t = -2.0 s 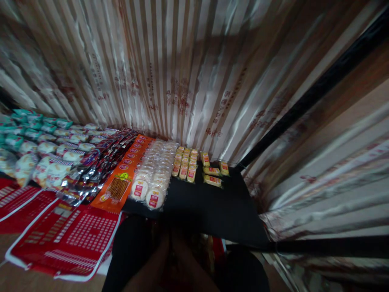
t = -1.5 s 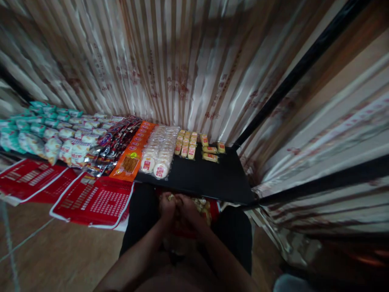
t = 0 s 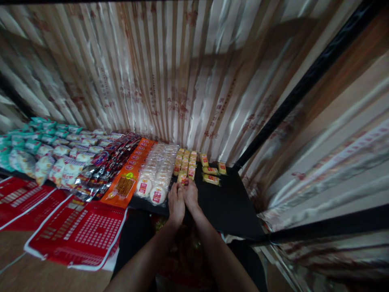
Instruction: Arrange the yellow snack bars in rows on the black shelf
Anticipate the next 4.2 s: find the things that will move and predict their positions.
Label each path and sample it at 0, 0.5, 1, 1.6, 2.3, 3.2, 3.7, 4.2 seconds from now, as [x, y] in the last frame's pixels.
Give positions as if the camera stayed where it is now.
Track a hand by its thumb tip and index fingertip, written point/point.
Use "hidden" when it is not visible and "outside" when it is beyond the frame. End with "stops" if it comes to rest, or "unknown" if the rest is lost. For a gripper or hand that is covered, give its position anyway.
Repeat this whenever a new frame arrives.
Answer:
yellow snack bar: hidden hidden hidden hidden hidden hidden [178, 236] [186, 237]
left hand: [179, 190]/[178, 184] [178, 184]/[176, 178] [177, 185]/[177, 180] [179, 187]/[179, 182] [183, 230]/[185, 227] [173, 253]/[173, 244] [173, 246]/[175, 234] [182, 245]/[184, 230]
right hand: [181, 183]/[183, 181] [177, 176]/[180, 175] [179, 183]/[178, 177] [179, 188]/[177, 179] [185, 228]/[179, 220] unknown

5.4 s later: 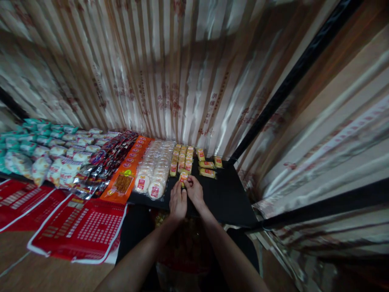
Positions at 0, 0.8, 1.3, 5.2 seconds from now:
yellow snack bar: [184, 178] [182, 171] stops
left hand: [183, 191]/[182, 183] [181, 181]/[183, 176] [182, 182]/[182, 177] [188, 244]/[188, 238]
right hand: [186, 181]/[186, 178] [184, 178]/[184, 174] [184, 181]/[180, 175] [197, 242]/[190, 238]

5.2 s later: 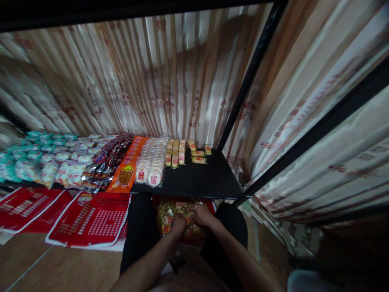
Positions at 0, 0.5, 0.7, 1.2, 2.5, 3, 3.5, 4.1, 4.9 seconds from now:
yellow snack bar: [189, 216] [187, 199] [185, 190] [186, 170] [183, 162] stops
left hand: [187, 220]/[187, 216] [180, 197]/[177, 189] [181, 189]/[179, 183] [181, 176]/[183, 172] [182, 170]/[184, 165] unknown
right hand: [194, 217]/[189, 215] [189, 202]/[187, 201] [188, 193]/[185, 191] [188, 175]/[187, 174] [185, 166]/[186, 163] [196, 155]/[194, 152] [193, 147]/[196, 144] [189, 146]/[193, 145] [204, 156]/[200, 151]

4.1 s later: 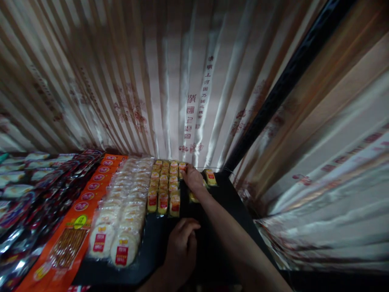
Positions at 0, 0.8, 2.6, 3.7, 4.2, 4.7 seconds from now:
yellow snack bar: hidden [195, 184] [190, 169] stops
yellow snack bar: [194, 198] [194, 198] hidden [207, 198] [203, 193] [204, 176]
left hand: [190, 234]/[202, 229] [188, 235]/[200, 232] [195, 174]/[193, 170] [203, 201]/[201, 188] [201, 199]/[196, 189] [203, 189]/[201, 179]
right hand: [182, 171]/[187, 169] [203, 188]/[197, 179] [194, 174]/[194, 171] [212, 193]/[208, 187] [207, 195]/[206, 189] [204, 176]/[203, 178]

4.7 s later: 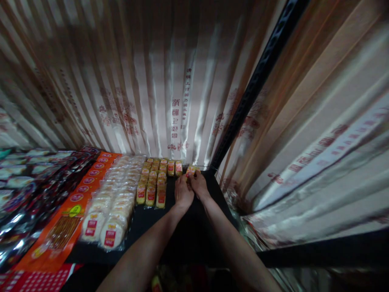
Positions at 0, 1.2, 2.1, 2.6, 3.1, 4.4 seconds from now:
left hand: [188, 184]/[187, 176] [183, 175]/[182, 172] [183, 180]/[184, 177] [184, 181]/[185, 178] [183, 182]/[185, 178] [184, 227]/[193, 219]
right hand: [190, 173]/[190, 175] [187, 173]/[187, 166] [197, 177]/[201, 173] [195, 177]/[196, 178] [194, 171]/[195, 170] [192, 208]/[191, 202]

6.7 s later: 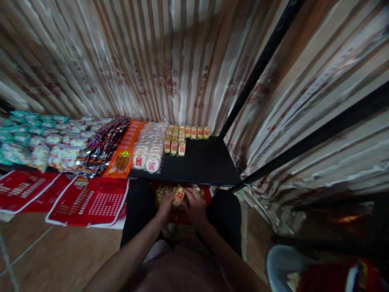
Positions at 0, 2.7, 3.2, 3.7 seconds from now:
yellow snack bar: [179, 196] hidden [189, 138] [189, 138]

